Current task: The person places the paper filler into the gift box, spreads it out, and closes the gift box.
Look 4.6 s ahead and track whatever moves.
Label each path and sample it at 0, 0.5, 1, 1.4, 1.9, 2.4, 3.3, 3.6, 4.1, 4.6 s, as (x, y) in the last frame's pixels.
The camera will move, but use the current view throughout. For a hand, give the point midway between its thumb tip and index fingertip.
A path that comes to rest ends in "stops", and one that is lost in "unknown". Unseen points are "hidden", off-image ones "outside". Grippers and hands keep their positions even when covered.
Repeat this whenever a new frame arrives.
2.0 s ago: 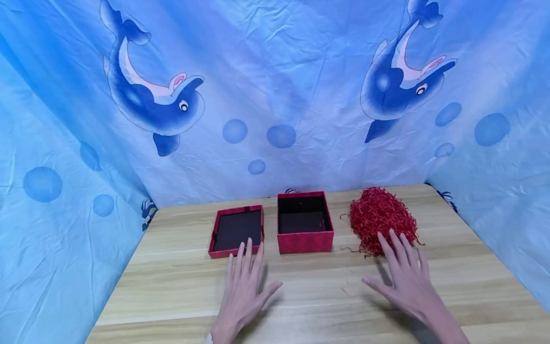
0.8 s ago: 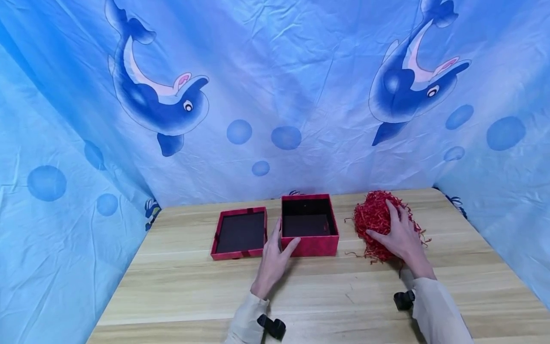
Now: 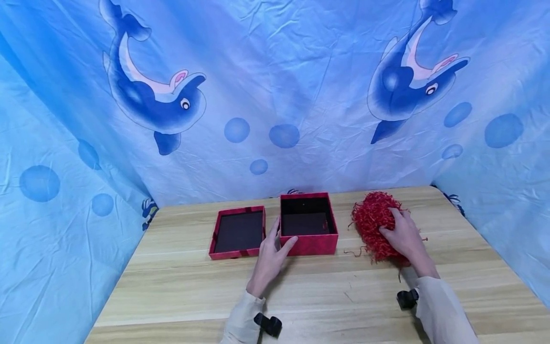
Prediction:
red shredded paper filler: (380, 224) (379, 220) (351, 205) (325, 207) (309, 207) (306, 212) (301, 213) (302, 213) (306, 211) (307, 211)
right hand: (383, 219) (384, 211) (357, 199) (326, 200) (306, 199) (308, 219) (297, 216) (303, 221) (295, 243) (293, 247)

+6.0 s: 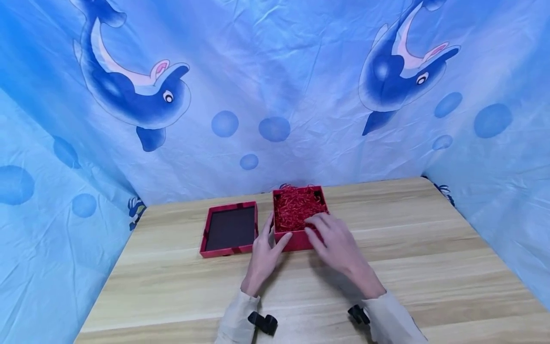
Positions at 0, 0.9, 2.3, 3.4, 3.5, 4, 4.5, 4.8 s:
right hand: (301, 227) (330, 226) (295, 219) (285, 200) (283, 204) (283, 209) (280, 201) (278, 211)

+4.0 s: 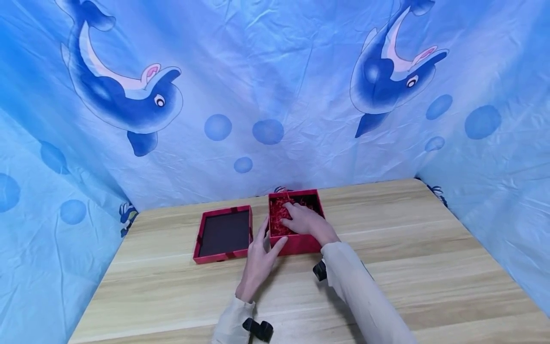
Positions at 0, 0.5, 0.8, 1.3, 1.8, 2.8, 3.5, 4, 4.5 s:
right hand: (277, 212) (274, 204) (273, 214) (273, 205) (289, 225) (278, 226) (276, 223) (274, 220) (272, 226)

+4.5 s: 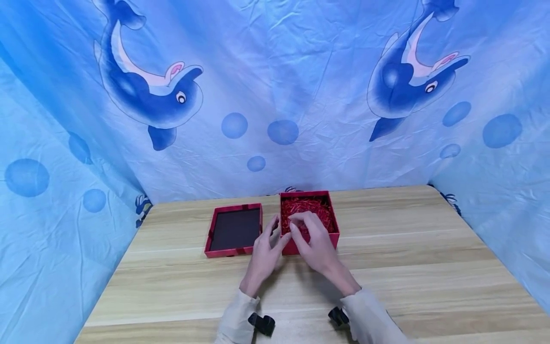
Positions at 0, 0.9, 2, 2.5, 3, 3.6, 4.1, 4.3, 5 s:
red gift box lid with bow: (235, 229) (235, 229) (233, 223) (234, 209) (270, 200) (298, 202) (304, 193) (305, 189) (309, 187)
left hand: (278, 224) (200, 238) (203, 234) (203, 222) (240, 215) (270, 216) (274, 211) (275, 207) (279, 204)
right hand: (285, 224) (251, 243) (248, 233) (254, 222) (289, 212) (318, 213) (330, 200) (331, 194) (330, 190)

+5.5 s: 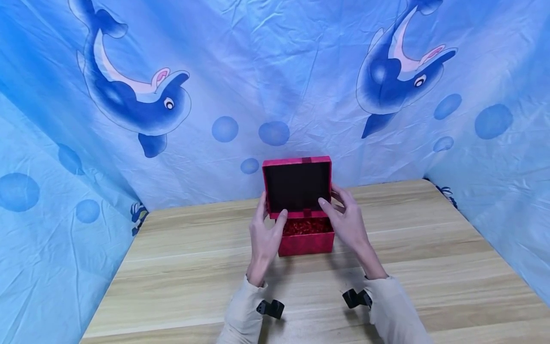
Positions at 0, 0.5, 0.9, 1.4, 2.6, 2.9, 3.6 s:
red gift box lid with bow: (298, 186) (299, 186) (299, 188) (303, 197) (302, 202) (303, 206) (304, 211)
left hand: (270, 200) (268, 196) (265, 197) (269, 202) (272, 216) (273, 220) (273, 224)
right hand: (320, 191) (322, 191) (322, 193) (326, 195) (323, 213) (322, 218) (323, 222)

